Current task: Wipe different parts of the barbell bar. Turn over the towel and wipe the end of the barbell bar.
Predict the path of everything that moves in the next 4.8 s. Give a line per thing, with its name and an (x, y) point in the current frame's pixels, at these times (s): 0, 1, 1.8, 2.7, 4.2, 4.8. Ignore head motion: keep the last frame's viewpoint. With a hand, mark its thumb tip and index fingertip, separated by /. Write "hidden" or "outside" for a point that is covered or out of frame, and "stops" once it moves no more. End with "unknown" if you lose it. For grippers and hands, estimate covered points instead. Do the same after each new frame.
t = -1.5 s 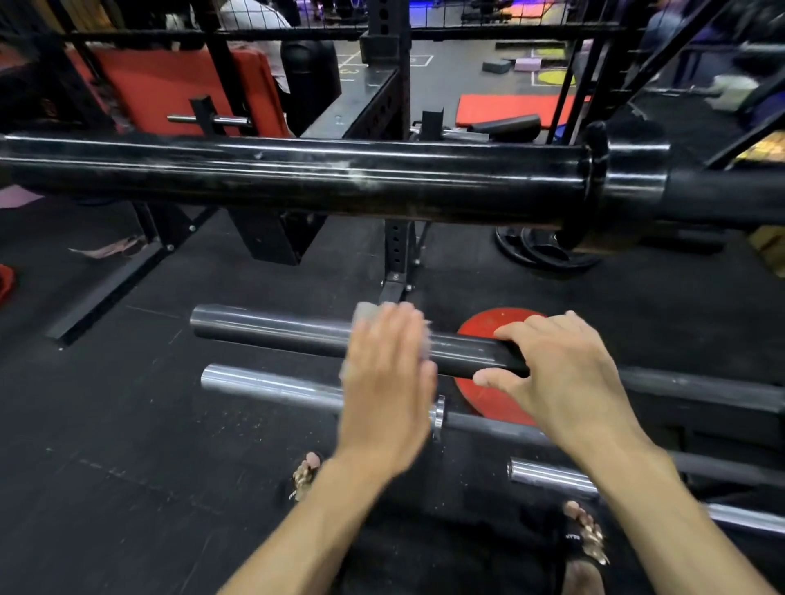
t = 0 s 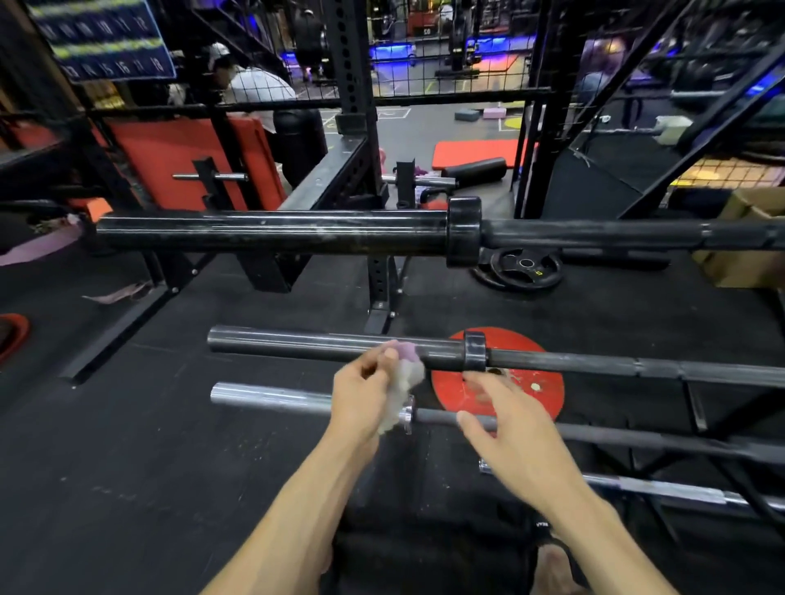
small grey and purple towel: (401, 383) (363, 367) (318, 431) outside (595, 360) (569, 371)
left hand: (393, 349)/(407, 354) (296, 414)/(304, 398) (254, 448)/(319, 457) outside (572, 379)/(577, 388) (544, 359)/(554, 359)
right hand: (458, 412)/(460, 370) (363, 325)/(363, 337) (307, 373)/(287, 377) outside (598, 342)/(587, 329) (561, 334)/(585, 362)

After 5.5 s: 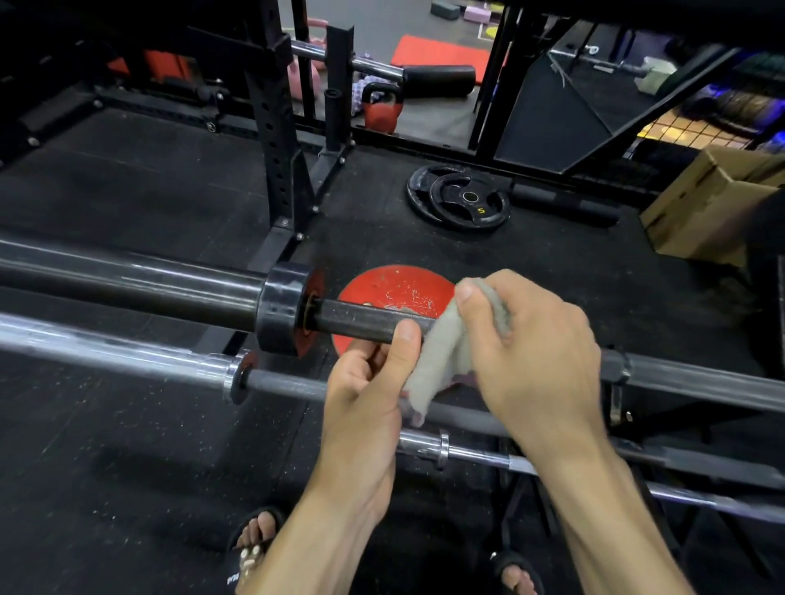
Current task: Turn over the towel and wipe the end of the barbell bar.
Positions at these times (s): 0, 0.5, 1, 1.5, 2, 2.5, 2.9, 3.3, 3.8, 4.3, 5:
small grey and purple towel: (451, 346) (445, 352) (446, 340) (523, 291) (452, 357) (440, 335) (433, 335) (410, 327) (413, 319) (407, 318) (475, 329)
left hand: (412, 321)/(430, 328) (410, 325)/(433, 328) (411, 323)/(431, 328) (412, 320)/(427, 329) (409, 326)/(432, 320) (409, 328)/(429, 323) (409, 325)/(430, 322) (378, 304)/(424, 336) (385, 309)/(429, 329) (380, 309)/(424, 332) (334, 328)/(382, 334)
right hand: (471, 282)/(477, 317) (434, 312)/(445, 329) (441, 281)/(464, 328) (482, 273)/(527, 283) (446, 310)/(427, 311) (426, 291)/(430, 323) (423, 291)/(420, 321) (410, 288)/(398, 303) (420, 291)/(404, 287) (412, 276)/(402, 277) (501, 283)/(481, 287)

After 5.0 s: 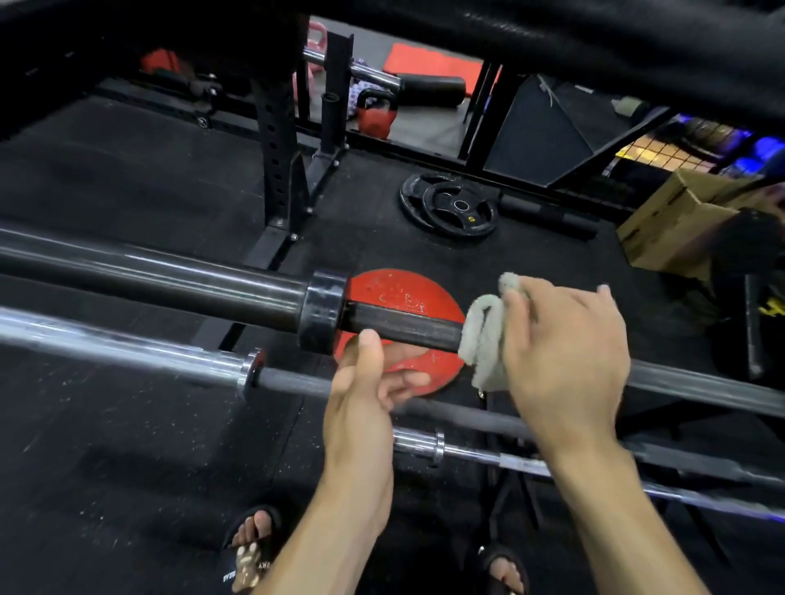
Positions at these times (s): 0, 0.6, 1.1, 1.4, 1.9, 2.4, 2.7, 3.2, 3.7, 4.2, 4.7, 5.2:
small grey and purple towel: (493, 334) (438, 317) (518, 335) (413, 319) (488, 329) (568, 345) (553, 347) (504, 349) (503, 349) (722, 469) hidden hidden
left hand: (368, 331)/(409, 337) (353, 347)/(400, 330) (355, 346)/(399, 323) (366, 343)/(405, 330) (478, 363)/(500, 358) (523, 384)/(553, 376) (515, 379)/(576, 373) (471, 420)/(502, 385) (480, 443)/(506, 399) (652, 525)/(663, 485) unknown
right hand: (520, 293)/(498, 296) (450, 278)/(444, 286) (548, 307)/(536, 308) (442, 280)/(426, 278) (492, 313)/(483, 307) (570, 326)/(565, 317) (586, 321)/(564, 305) (533, 322)/(507, 312) (510, 312)/(499, 323) (735, 442)/(700, 435) unknown

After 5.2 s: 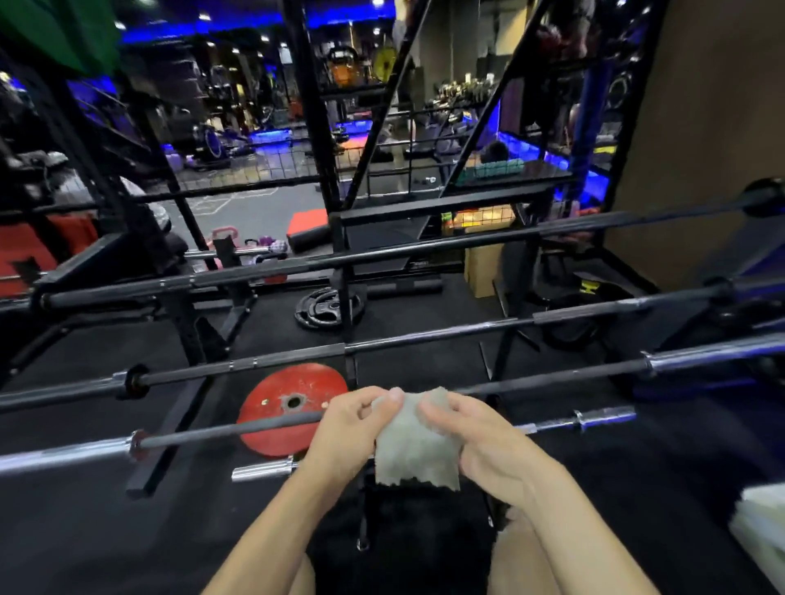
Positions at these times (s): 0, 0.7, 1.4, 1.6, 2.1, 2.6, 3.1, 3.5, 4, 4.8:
small grey and purple towel: (417, 439) (529, 331) (489, 318) (440, 329) (438, 335) (413, 342) (380, 343) (398, 340) (429, 330) (373, 343)
left hand: (403, 388)/(400, 424) (449, 367)/(456, 365) (431, 341)/(434, 346) (423, 340)/(434, 343) (416, 344)/(431, 344) (381, 347)/(393, 347) (367, 353)/(385, 350) (359, 342)/(382, 346) (356, 342)/(367, 344) (331, 349)/(333, 340)
right hand: (421, 401)/(405, 403) (528, 316)/(532, 320) (477, 322)/(478, 314) (431, 325)/(430, 319) (439, 331)/(436, 336) (414, 337)/(412, 330) (377, 345)/(375, 329) (395, 335)/(396, 348) (433, 327)/(432, 341) (376, 339)/(376, 352)

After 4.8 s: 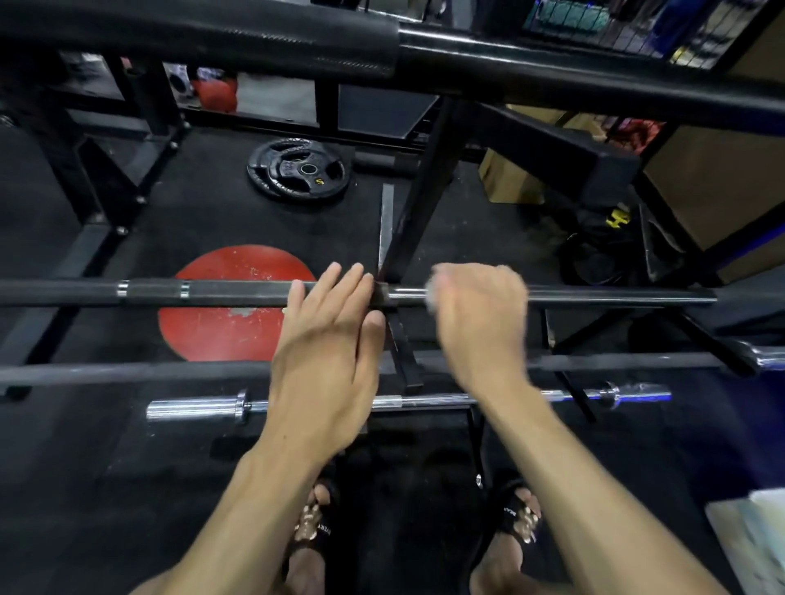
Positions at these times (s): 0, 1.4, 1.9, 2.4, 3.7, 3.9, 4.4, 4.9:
small grey and purple towel: (442, 292) (467, 293) (496, 295) (518, 295) (628, 380) (607, 388) (606, 404) (588, 408)
left hand: (371, 305)/(365, 274) (390, 297)/(405, 262) (480, 313)/(477, 278) (495, 327)/(508, 277) (596, 346)/(609, 358) (561, 326)/(584, 343) (551, 316)/(564, 339) (575, 402)/(571, 352)
right hand: (451, 286)/(445, 311) (494, 319)/(467, 273) (504, 318)/(504, 271) (502, 321)/(503, 267) (688, 347)/(599, 361) (635, 398)/(600, 414) (649, 367)/(630, 353) (606, 434)/(591, 387)

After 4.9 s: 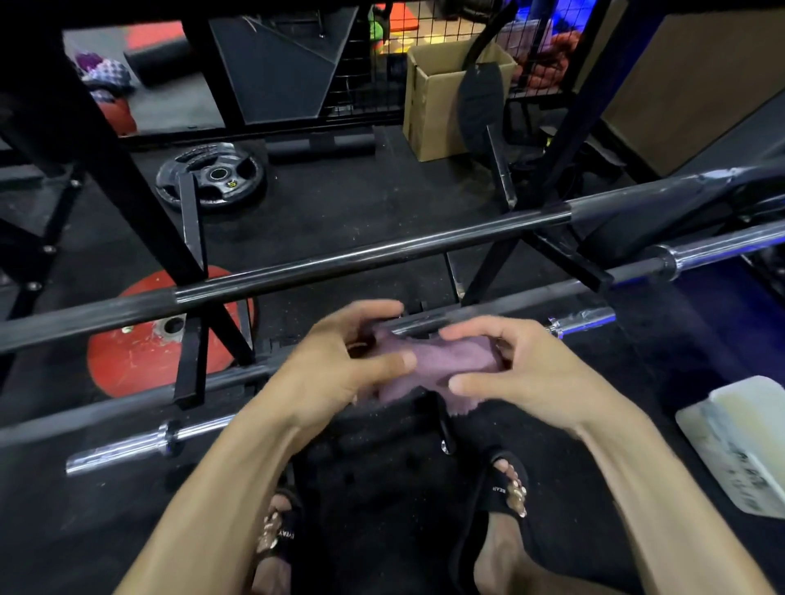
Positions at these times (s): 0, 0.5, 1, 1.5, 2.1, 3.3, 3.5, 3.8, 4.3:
small grey and purple towel: (434, 366) (439, 370) (435, 353) (433, 348) (436, 306) (425, 256) (392, 270) (330, 286) (324, 284)
left hand: (413, 363)/(408, 309) (404, 327)/(402, 375) (398, 339)/(389, 287) (418, 362)/(406, 355) (425, 306)/(427, 309) (314, 313)/(326, 306) (309, 312)/(320, 309) (265, 292)/(268, 261) (147, 307)/(153, 252)
right hand: (454, 390)/(444, 340) (470, 304)/(449, 339) (469, 327)/(465, 295) (453, 356)/(446, 332) (459, 282)/(434, 288) (428, 237)/(421, 252) (390, 258)/(390, 283) (326, 279)/(324, 284) (319, 262)/(323, 274)

